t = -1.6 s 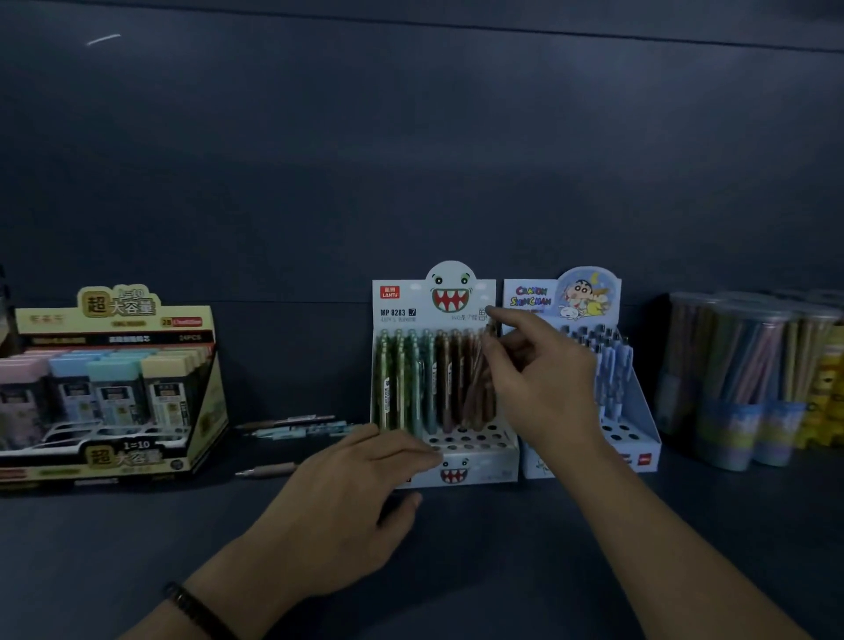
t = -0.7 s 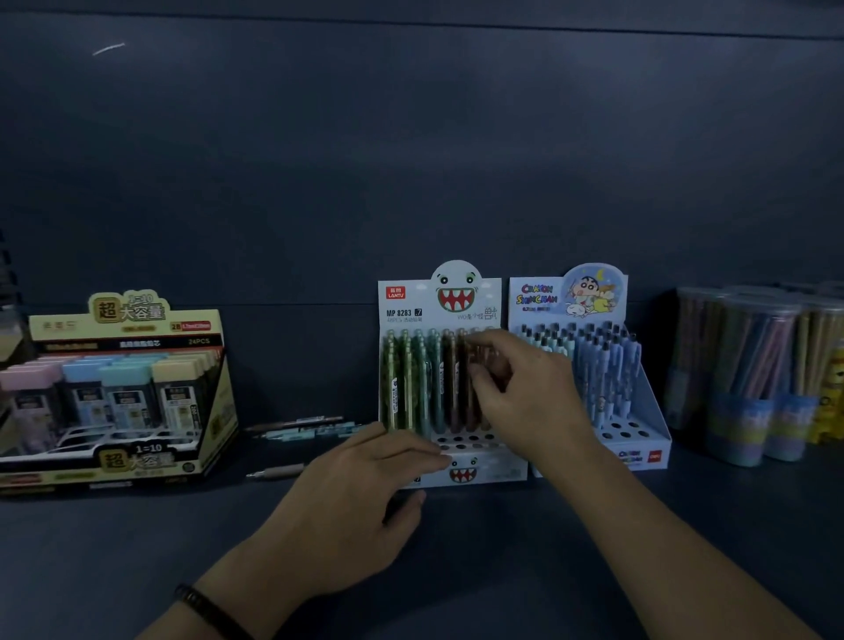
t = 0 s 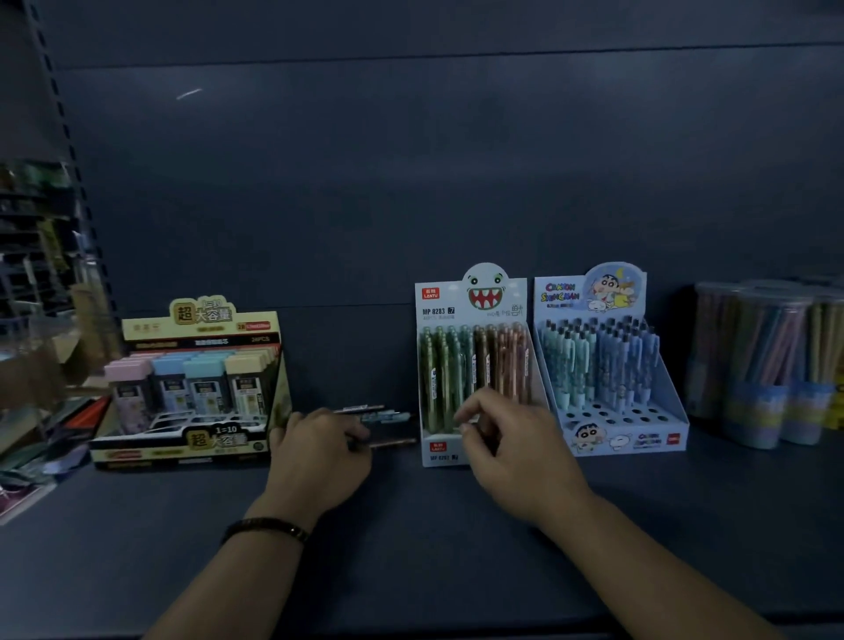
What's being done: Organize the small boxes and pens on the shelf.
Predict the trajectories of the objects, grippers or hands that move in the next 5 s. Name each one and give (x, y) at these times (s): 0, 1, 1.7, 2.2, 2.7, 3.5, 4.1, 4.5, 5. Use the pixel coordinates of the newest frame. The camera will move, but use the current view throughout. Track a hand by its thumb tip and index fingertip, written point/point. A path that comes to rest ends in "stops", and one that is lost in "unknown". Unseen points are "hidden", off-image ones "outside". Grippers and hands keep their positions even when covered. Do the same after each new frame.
translucent pink pen: (376, 445) (449, 418) (469, 399) (557, 342) (550, 364) (539, 370) hidden hidden hidden
left hand: (361, 447)/(372, 443) (428, 447)/(432, 431) (447, 439)/(455, 416) (540, 461)/(548, 435) (541, 464)/(551, 429) (531, 462)/(550, 448) (366, 371)/(389, 357) (340, 417)/(364, 389) (359, 416)/(370, 407)
right hand: (465, 424)/(460, 425) (469, 410)/(474, 414) (495, 392)/(493, 377) (572, 312)/(579, 282) (550, 337)/(555, 301) (528, 355)/(529, 314) (509, 376)/(514, 380) (473, 419)/(477, 422) (476, 427)/(480, 431)

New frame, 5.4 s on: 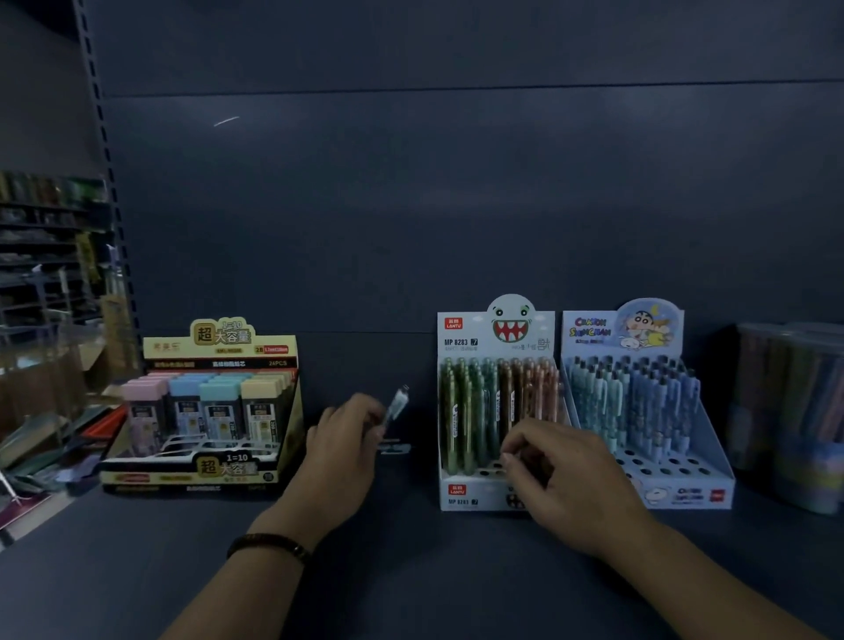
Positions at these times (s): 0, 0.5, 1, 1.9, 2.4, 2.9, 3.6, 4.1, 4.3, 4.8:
light teal patterned pen: (392, 412) (512, 419) (642, 392) (684, 411) (671, 416) hidden hidden hidden hidden hidden
left hand: (377, 429)/(387, 426) (480, 444)/(487, 427) (601, 415)/(603, 399) (596, 498)/(645, 484) (587, 499)/(645, 479) (590, 439)/(607, 420) (365, 455)/(385, 434) (382, 449)/(401, 421) (381, 450)/(399, 434) (387, 453)/(399, 440)
right hand: (506, 460)/(508, 465) (523, 415)/(525, 401) (639, 356)/(637, 327) (664, 378)/(657, 349) (663, 396)/(641, 363) (658, 401)/(642, 362) (515, 460)/(511, 467) (504, 469)/(501, 474) stops

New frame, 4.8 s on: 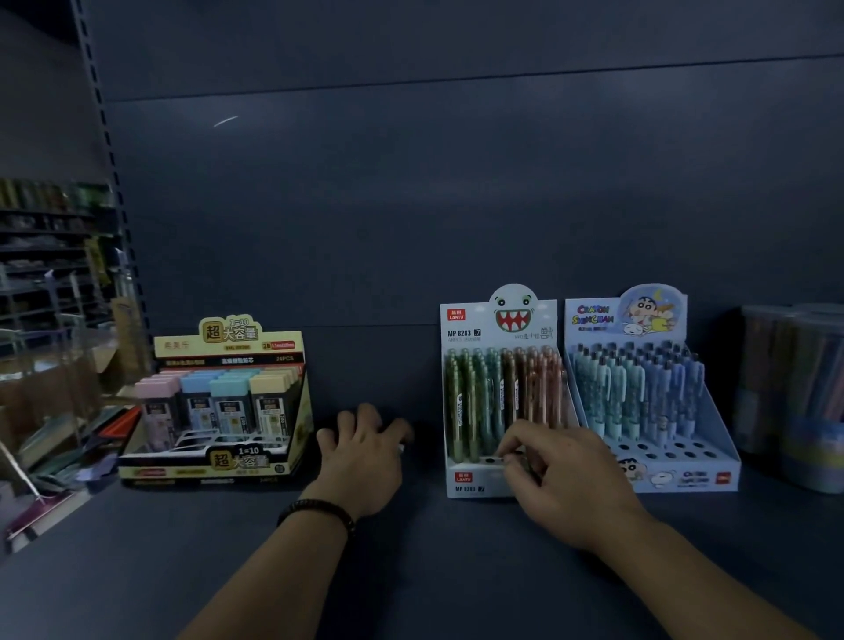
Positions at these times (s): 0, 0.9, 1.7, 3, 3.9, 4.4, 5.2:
light teal patterned pen: (400, 447) (412, 427) (661, 392) (621, 405) hidden hidden hidden
translucent pink pen: (385, 435) (385, 435) (385, 435) (385, 435) (384, 438) (390, 447) (427, 437)
left hand: (394, 444)/(406, 430) (415, 392)/(411, 363) (602, 382)/(611, 378) (613, 466)/(620, 466) (371, 436)/(394, 425) (385, 437)/(399, 436) (429, 418)/(429, 423)
right hand: (506, 459)/(501, 464) (516, 444)/(513, 453) (652, 354)/(656, 324) (636, 390)/(607, 354) (530, 439)/(525, 446) (525, 454)/(517, 462) (493, 457)/(492, 434)

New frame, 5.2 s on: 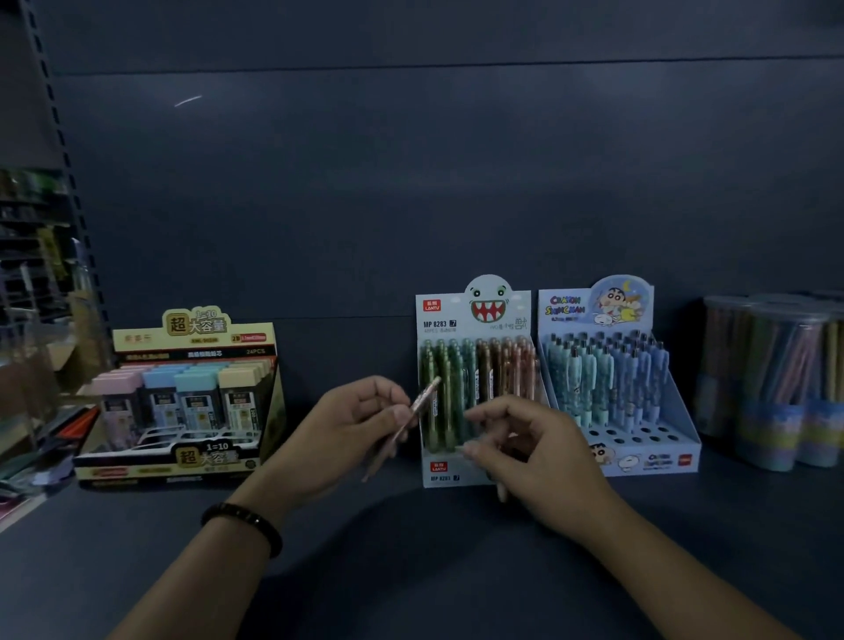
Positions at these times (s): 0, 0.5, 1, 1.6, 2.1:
translucent pink pen: (402, 428) (478, 422) (548, 359) (529, 384) (524, 392)
left hand: (405, 408)/(404, 414) (454, 422)/(458, 428) (500, 494)/(520, 466) (485, 487)/(507, 477) (486, 491)/(510, 485)
right hand: (467, 445)/(467, 423) (505, 395)/(498, 397) (555, 326)/(560, 307) (530, 358)/(528, 336) (521, 376)/(518, 352)

